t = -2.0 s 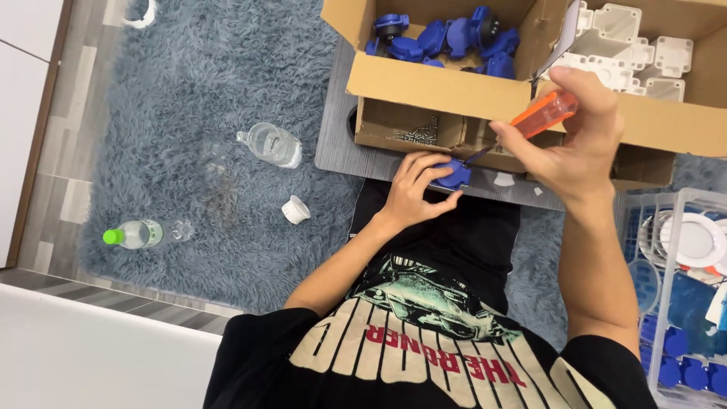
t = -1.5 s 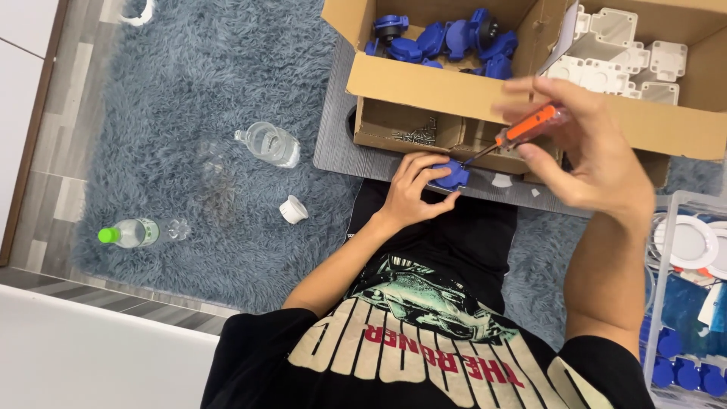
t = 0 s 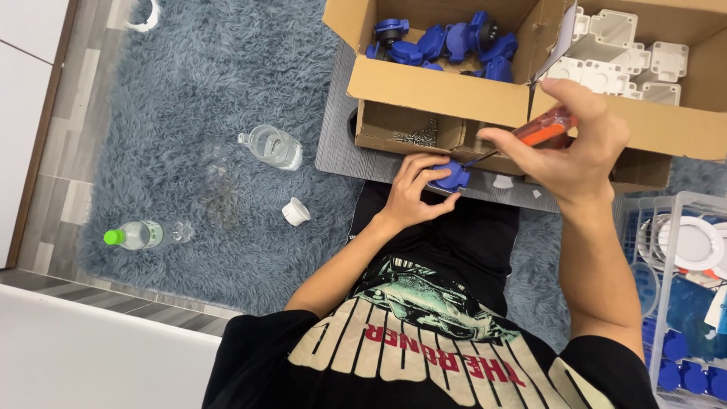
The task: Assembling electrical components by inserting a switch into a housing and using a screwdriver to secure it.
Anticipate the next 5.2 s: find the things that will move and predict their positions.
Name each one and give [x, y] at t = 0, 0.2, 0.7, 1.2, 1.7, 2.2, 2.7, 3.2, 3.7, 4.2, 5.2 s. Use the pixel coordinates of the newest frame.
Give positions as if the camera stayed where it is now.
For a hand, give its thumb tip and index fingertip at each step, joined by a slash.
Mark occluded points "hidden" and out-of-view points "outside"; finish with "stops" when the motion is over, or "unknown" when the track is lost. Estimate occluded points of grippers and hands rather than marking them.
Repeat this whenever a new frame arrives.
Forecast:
orange-handled screwdriver: [525, 135] [518, 138] [518, 139] [513, 148] [518, 136] [513, 147] [508, 143] [507, 142] [542, 128] [484, 134] [536, 162]
left hand: [455, 193]/[447, 172] [455, 193]/[448, 172] [455, 192]/[447, 173] [455, 192]/[447, 172] [455, 192]/[448, 172] [455, 192]/[447, 173] [455, 193]/[447, 172] [456, 193]/[447, 173] [455, 191]/[446, 173] [459, 192]/[451, 171] [422, 142]/[420, 122]
right hand: [487, 122]/[553, 82] [507, 134]/[535, 81] [499, 137]/[532, 90] [526, 158]/[524, 97] [484, 126]/[532, 83] [521, 162]/[518, 103] [496, 158]/[515, 103] [494, 158]/[528, 108] [577, 125]/[635, 112] [478, 135]/[512, 122] [558, 172]/[614, 173]

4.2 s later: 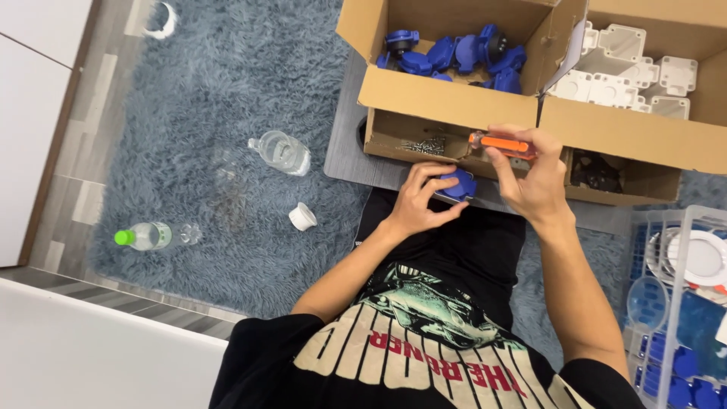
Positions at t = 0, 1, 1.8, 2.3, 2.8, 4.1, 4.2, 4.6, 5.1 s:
orange-handled screwdriver: [491, 143] [542, 171] [558, 182] [559, 189] [581, 190] [532, 183] [529, 181] [531, 177] [519, 181]
left hand: [466, 200]/[457, 180] [429, 151]/[428, 131] [424, 162]/[430, 150] [420, 168]/[423, 158] [445, 200]/[445, 193] [462, 202]/[462, 184] stops
right hand: [484, 144]/[519, 132] [564, 182]/[621, 183] [601, 194]/[659, 187] [597, 206]/[655, 196] [624, 189]/[713, 156] [549, 193]/[597, 155] [542, 197]/[581, 153] [505, 168]/[578, 141] [525, 201]/[539, 150]

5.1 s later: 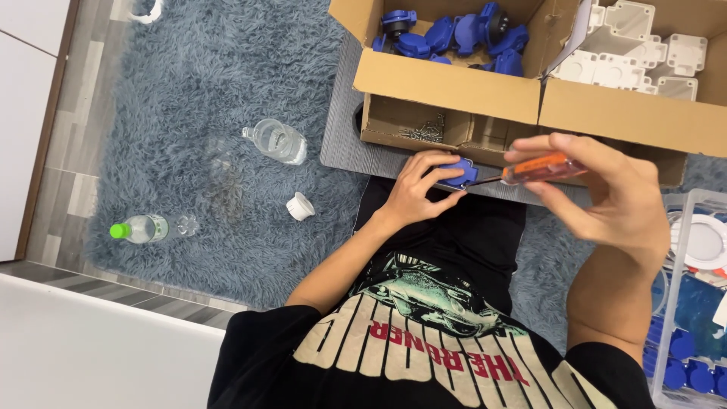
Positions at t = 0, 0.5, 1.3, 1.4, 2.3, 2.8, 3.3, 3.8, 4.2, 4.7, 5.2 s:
orange-handled screwdriver: [525, 172] [533, 169] [526, 165] [528, 167] [514, 175] [510, 183] [515, 189] [531, 182] [527, 191] [519, 191] [527, 195]
left hand: [461, 191]/[460, 173] [463, 192]/[462, 173] [461, 189]/[459, 172] [462, 189]/[459, 172] [463, 190]/[460, 173] [460, 193]/[459, 175] [461, 194]/[460, 175] [465, 196]/[463, 177] [468, 202]/[466, 186] stops
right hand: [531, 192]/[548, 138] [485, 158]/[552, 125] [491, 158]/[536, 118] [493, 160]/[537, 119] [493, 170]/[520, 127] [499, 192]/[516, 146] [536, 201]/[520, 159] [499, 169]/[552, 151] [518, 209]/[559, 156] [520, 206]/[551, 171] [512, 203]/[554, 176]

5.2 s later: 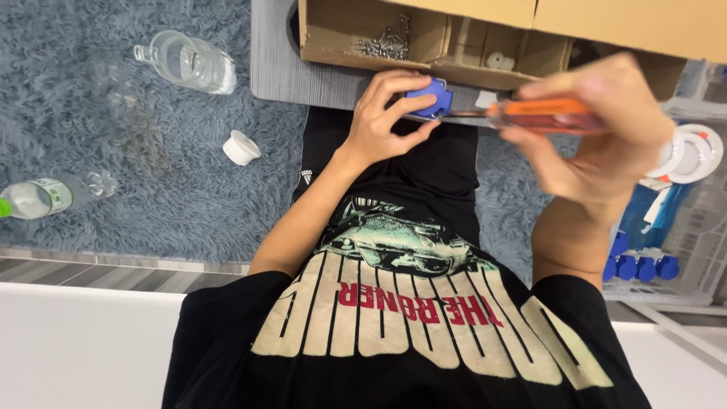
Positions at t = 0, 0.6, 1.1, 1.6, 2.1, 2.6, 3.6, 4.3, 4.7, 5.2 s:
orange-handled screwdriver: [525, 114] [490, 39] [499, 57] [542, 113] [524, 130] [523, 141] [400, 121] [407, 80] [442, 85] [473, 90]
left hand: [435, 119]/[433, 99] [436, 115]/[436, 94] [433, 114]/[434, 91] [392, 97]/[380, 49] [388, 108]/[399, 94] [390, 131]/[399, 119] [416, 147]/[409, 102] [422, 105]/[408, 48] [461, 128]/[471, 52] [472, 96]/[520, 68]
right hand: [500, 123]/[570, 88] [481, 42]/[541, 27] [503, 68]/[568, 61] [578, 127]/[646, 141] [555, 143]/[619, 143] [549, 156]/[617, 149] [448, 125]/[470, 88] [423, 116]/[449, 90] stops

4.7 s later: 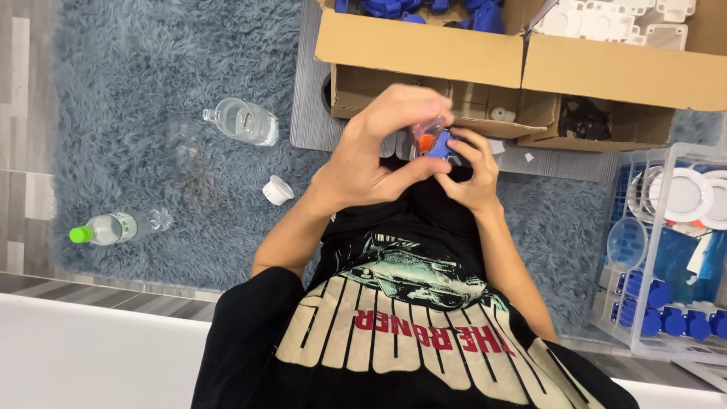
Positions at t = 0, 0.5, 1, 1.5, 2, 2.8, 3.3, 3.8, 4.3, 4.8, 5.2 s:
orange-handled screwdriver: [427, 134] [446, 137] [452, 125] [434, 125] [442, 137] [460, 130] [456, 134] [463, 140] [462, 137] [461, 143] [461, 146]
blue-capped socket in white housing: [438, 145] [443, 154] [442, 154] [444, 149] [421, 145] [431, 143] [439, 152] [422, 150] [425, 151] [439, 155] [440, 155]
left hand: [448, 168]/[443, 110] [449, 142]/[476, 121] [457, 140]/[478, 108] [444, 128]/[460, 109] [468, 154]/[480, 121] [464, 143]/[490, 115] [460, 140]/[489, 115] [457, 151]/[489, 122] [460, 149]/[491, 118] [455, 145]/[490, 124] [454, 151]/[492, 127]

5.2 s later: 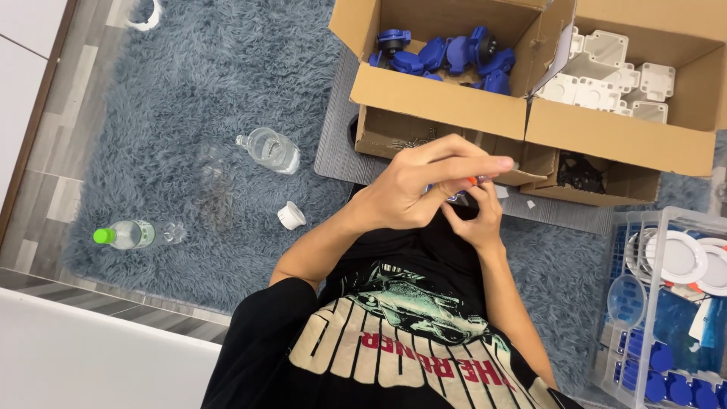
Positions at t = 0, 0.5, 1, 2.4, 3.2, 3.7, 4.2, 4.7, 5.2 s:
blue-capped socket in white housing: [451, 195] [451, 195] [439, 189] [441, 190] [436, 189] [451, 192] [435, 189] [433, 190] [438, 185]
left hand: [466, 186]/[500, 167] [467, 179]/[501, 165] [481, 198]/[502, 168] [483, 200]/[501, 163] [472, 176]/[502, 161] [464, 170]/[501, 158] [471, 178]/[504, 162] [472, 180]/[503, 163] [481, 193]/[505, 167]

